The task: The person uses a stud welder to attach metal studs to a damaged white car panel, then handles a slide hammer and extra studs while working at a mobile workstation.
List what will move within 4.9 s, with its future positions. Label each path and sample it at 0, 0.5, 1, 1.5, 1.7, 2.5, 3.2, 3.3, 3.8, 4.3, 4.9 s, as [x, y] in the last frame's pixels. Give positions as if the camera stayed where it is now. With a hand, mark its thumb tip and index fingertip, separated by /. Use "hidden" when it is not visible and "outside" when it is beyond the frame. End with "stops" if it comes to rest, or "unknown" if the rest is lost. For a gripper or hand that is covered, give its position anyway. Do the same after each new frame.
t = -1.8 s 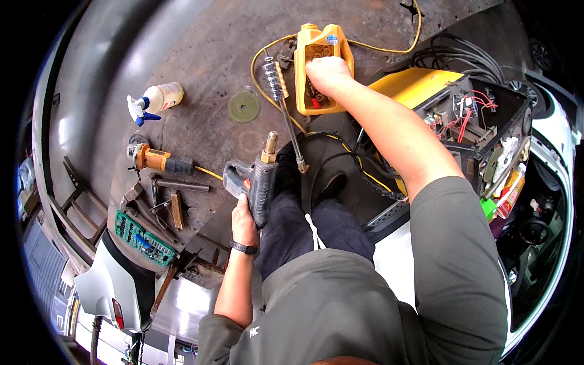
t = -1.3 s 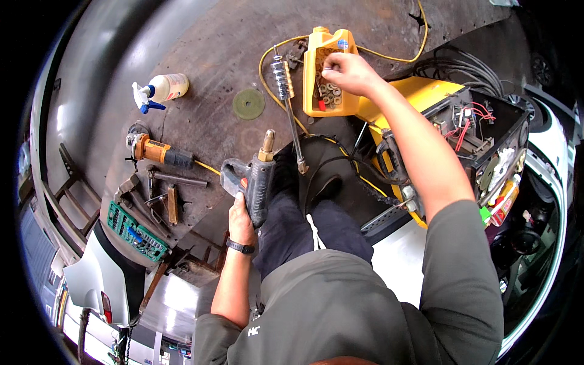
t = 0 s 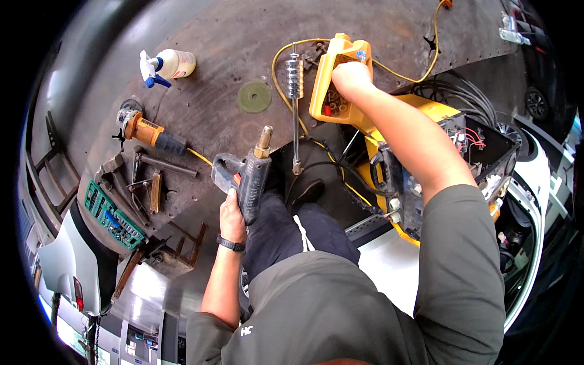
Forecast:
black stud welder gun with brass tip: [253, 180] [256, 169] [247, 160] [244, 165] [239, 163] [230, 166] [234, 162] [233, 163] [235, 160] [238, 164] [313, 226]
yellow cut-open plastic jug of washers: [340, 81] [343, 81] [343, 81] [343, 81] [343, 78] [369, 72] stops
handful of metal washers: hidden [344, 81] [356, 99] [339, 90] [332, 87] [312, 78] [319, 75] [319, 75] [319, 82] [322, 134] [294, 246]
left hand: [228, 188]/[249, 187] [231, 172]/[248, 169] [223, 164]/[241, 169] [222, 165]/[238, 172] [215, 169]/[232, 173] [210, 172]/[227, 168] [212, 165]/[229, 168] [212, 165]/[229, 168] [215, 164]/[231, 166] [216, 167]/[233, 169] [288, 232]/[290, 233]
right hand: [345, 82]/[345, 81] [346, 85]/[350, 81] [355, 93]/[354, 96] [350, 72]/[346, 84] [312, 87]/[331, 87] [309, 84]/[317, 74] [318, 73]/[320, 75] [325, 75]/[322, 78] [315, 80]/[327, 81] [321, 116]/[317, 111] [310, 230]/[301, 234]

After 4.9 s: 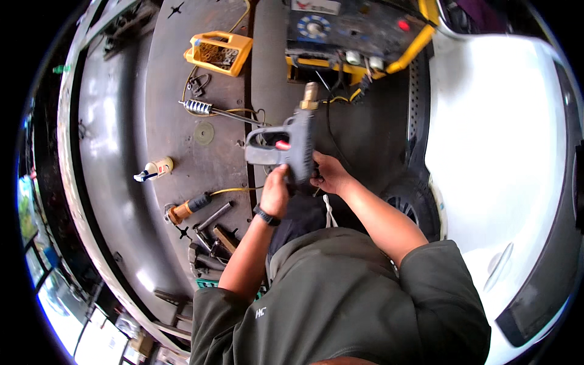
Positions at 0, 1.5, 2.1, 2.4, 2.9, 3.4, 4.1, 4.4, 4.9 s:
black stud welder gun with brass tip: [297, 144] [386, 310] [379, 306] [403, 318] [396, 343] [386, 345] [377, 356] [371, 364] [373, 359]
handful of metal washers: [317, 175] hidden hidden hidden hidden [384, 292] [396, 316] [410, 321] [411, 332]
left hand: [281, 168]/[293, 168] [409, 306]/[407, 302] [355, 317]/[351, 315] [374, 334]/[371, 335] [369, 355]/[364, 356] [390, 290]/[387, 291] [405, 314]/[402, 315] [420, 321]/[414, 321] [421, 332]/[416, 333]
right hand: [310, 151]/[307, 161] [414, 280]/[410, 274] [395, 291]/[394, 287] [397, 316]/[403, 307] [391, 340]/[398, 332] [383, 340]/[388, 338] [371, 356]/[374, 350] [367, 364]/[370, 359] [366, 361]/[372, 354]

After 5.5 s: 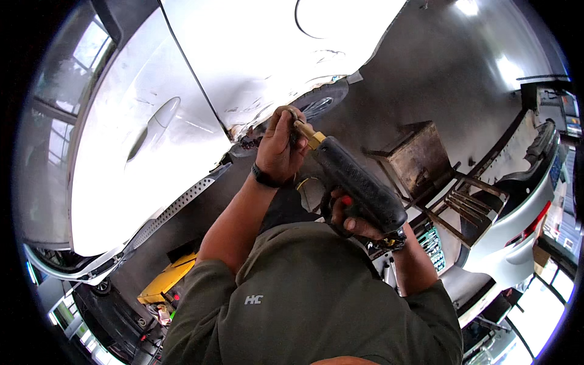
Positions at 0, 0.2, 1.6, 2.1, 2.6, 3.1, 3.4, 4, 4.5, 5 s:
black stud welder gun with brass tip: [358, 184] [345, 181] [357, 125] [361, 124] stops
metal pull washer: [292, 112] [293, 110] [343, 78] [347, 79] stops
left hand: [299, 125]/[302, 117] [298, 125]/[302, 110] [338, 85]/[341, 81] [341, 90]/[341, 81] [344, 93]/[343, 81] [346, 96]/[342, 81] stops
right hand: [344, 225]/[337, 200] [326, 219]/[322, 189] [344, 137]/[347, 122] [347, 136]/[351, 122] [348, 136]/[351, 124] stops

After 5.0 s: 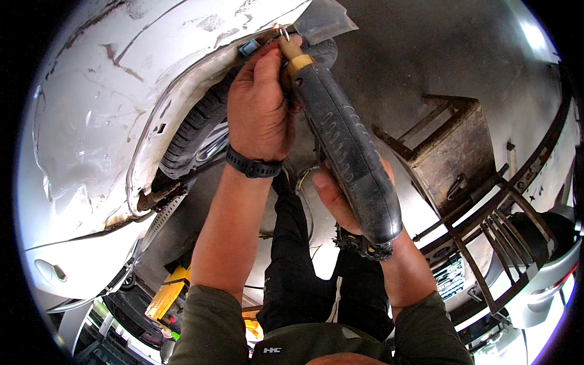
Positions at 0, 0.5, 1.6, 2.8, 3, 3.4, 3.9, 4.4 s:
black stud welder gun with brass tip: [346, 151] [352, 155] [347, 180] [336, 150] [336, 148] [335, 150] [347, 185] [344, 193]
handful of metal washers: hidden [271, 101] [266, 103] hidden hidden hidden [264, 120] [252, 118]
metal pull washer: hidden [267, 77] [267, 75] [273, 33] [274, 31] [274, 33] stops
metal pull washer: hidden hidden hidden hidden hidden hidden [256, 105] [250, 88]
left hand: [307, 84]/[290, 43] [256, 72]/[273, 57] [247, 73]/[267, 70] [242, 59]/[269, 50] [244, 56]/[273, 48] [243, 57]/[269, 44] [239, 93]/[266, 87] [236, 88]/[252, 78]
right hand: [314, 184]/[327, 150] [318, 194]/[330, 160] [321, 229]/[324, 194] [304, 187]/[315, 146] [303, 185]/[316, 146] [302, 184]/[317, 149] [313, 217]/[324, 187] [315, 232]/[320, 200]

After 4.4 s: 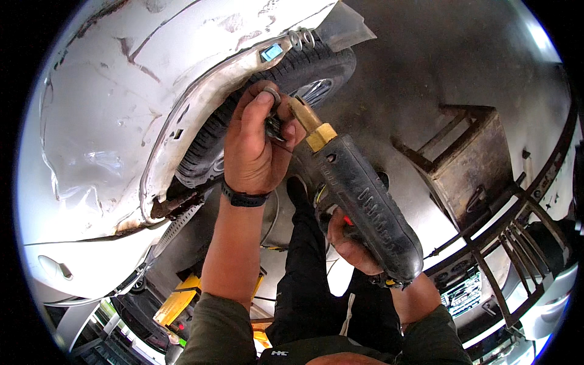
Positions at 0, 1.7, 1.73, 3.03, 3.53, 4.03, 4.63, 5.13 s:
black stud welder gun with brass tip: [368, 205] [348, 177] [348, 175] [343, 169] [352, 175] [371, 215] [350, 213] [337, 185]
handful of metal washers: [274, 127] hidden hidden hidden [264, 115] [275, 133] [268, 129] hidden
metal pull washer: [271, 96] [275, 56] [276, 52] [281, 45] stops
metal pull washer: hidden hidden hidden hidden [257, 96] [274, 109] [277, 105] [269, 60]
left hand: [257, 96]/[273, 86] [264, 82]/[279, 74] [263, 81]/[279, 73] [269, 72]/[286, 60] [245, 86]/[270, 63] [266, 108]/[281, 92] [260, 96]/[276, 96] [279, 97]/[279, 74]
right hand: [337, 246]/[342, 213] [319, 213]/[327, 173] [318, 211]/[326, 171] [313, 198]/[328, 162] [321, 206]/[329, 169] [365, 251]/[347, 226] [322, 248]/[328, 223] [309, 218]/[319, 178]

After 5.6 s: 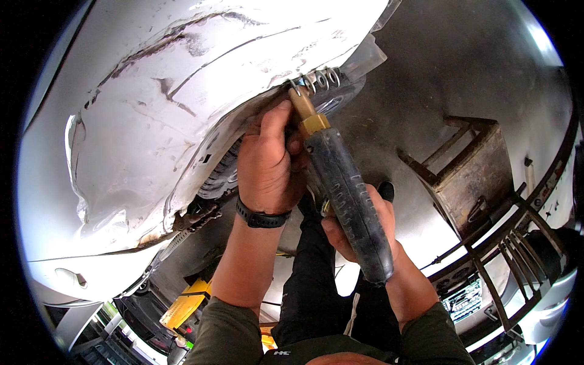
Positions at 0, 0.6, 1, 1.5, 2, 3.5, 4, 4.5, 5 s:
black stud welder gun with brass tip: [348, 201] [346, 199] [349, 200] [362, 234] [357, 246] [347, 249] [346, 239] [336, 209] [340, 201]
handful of metal washers: hidden hidden hidden [306, 201] [298, 198] [283, 187] [282, 182] hidden hidden
metal pull washer: hidden hidden hidden hidden [303, 185] [286, 169] [291, 156] [278, 100] [284, 89]
left hand: [296, 111]/[302, 97] [282, 104]/[298, 99] [278, 104]/[295, 99] [300, 189]/[310, 183] [295, 179]/[301, 174] [276, 165]/[288, 161] [276, 151]/[291, 153] [258, 113]/[282, 108] [268, 101]/[294, 99]
right hand: [323, 229]/[336, 192] [327, 220]/[334, 196] [323, 222]/[337, 183] [337, 255]/[345, 237] [337, 264]/[343, 244] [324, 272]/[332, 252] [329, 259]/[330, 234] [312, 238]/[323, 197] [319, 224]/[331, 195]

